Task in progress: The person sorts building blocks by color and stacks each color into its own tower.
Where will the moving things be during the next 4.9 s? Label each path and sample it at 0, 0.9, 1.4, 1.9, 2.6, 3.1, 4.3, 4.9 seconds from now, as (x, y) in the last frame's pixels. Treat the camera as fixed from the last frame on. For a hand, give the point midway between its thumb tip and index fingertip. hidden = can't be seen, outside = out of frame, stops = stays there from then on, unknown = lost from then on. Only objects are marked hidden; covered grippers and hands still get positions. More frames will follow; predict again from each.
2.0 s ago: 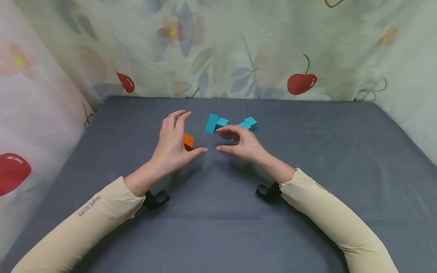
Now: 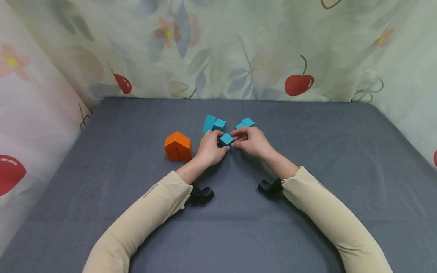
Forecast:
teal cube block: (227, 140) (232, 151) (233, 152) (232, 152) (232, 152) (232, 152) hidden (233, 151)
teal cube block: (240, 127) (240, 127) (240, 127) (240, 127) (240, 132) (244, 134) (245, 151) (243, 151)
left hand: (226, 140) (230, 150) stops
right hand: (231, 139) (236, 150) (240, 137) (241, 129) (240, 131) (242, 134) (245, 148) (243, 149)

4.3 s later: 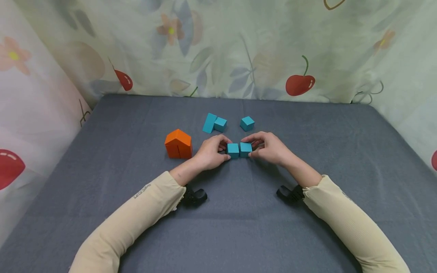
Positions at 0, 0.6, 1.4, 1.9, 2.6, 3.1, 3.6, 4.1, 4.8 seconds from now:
teal cube block: (247, 124) (247, 124) (247, 124) (247, 124) (247, 124) (246, 126) (244, 126) (239, 131) (236, 142)
right hand: (246, 147) (244, 148) (248, 133) (250, 121) (246, 123) (247, 126) (245, 126) (241, 131) (237, 141)

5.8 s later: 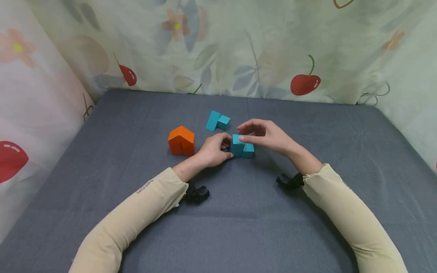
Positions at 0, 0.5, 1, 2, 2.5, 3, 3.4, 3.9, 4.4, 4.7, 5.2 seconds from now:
teal cube block: (223, 122) (223, 122) (223, 122) (224, 123) (230, 122) (243, 124) (249, 131) (251, 141) stops
right hand: (239, 134) (234, 124) (230, 122) (227, 123) (233, 122) (245, 125) (251, 132) (253, 139) (252, 142) (251, 143) (250, 146)

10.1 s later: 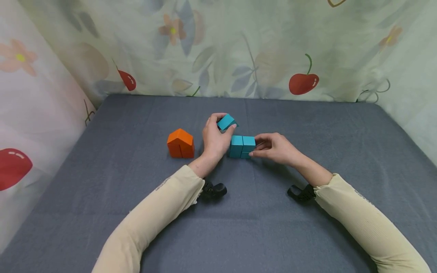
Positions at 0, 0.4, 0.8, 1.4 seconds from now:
teal triangular roof block: (227, 123) (238, 125) (242, 130) (243, 136)
left hand: (230, 120) (239, 123) (244, 128) (245, 134)

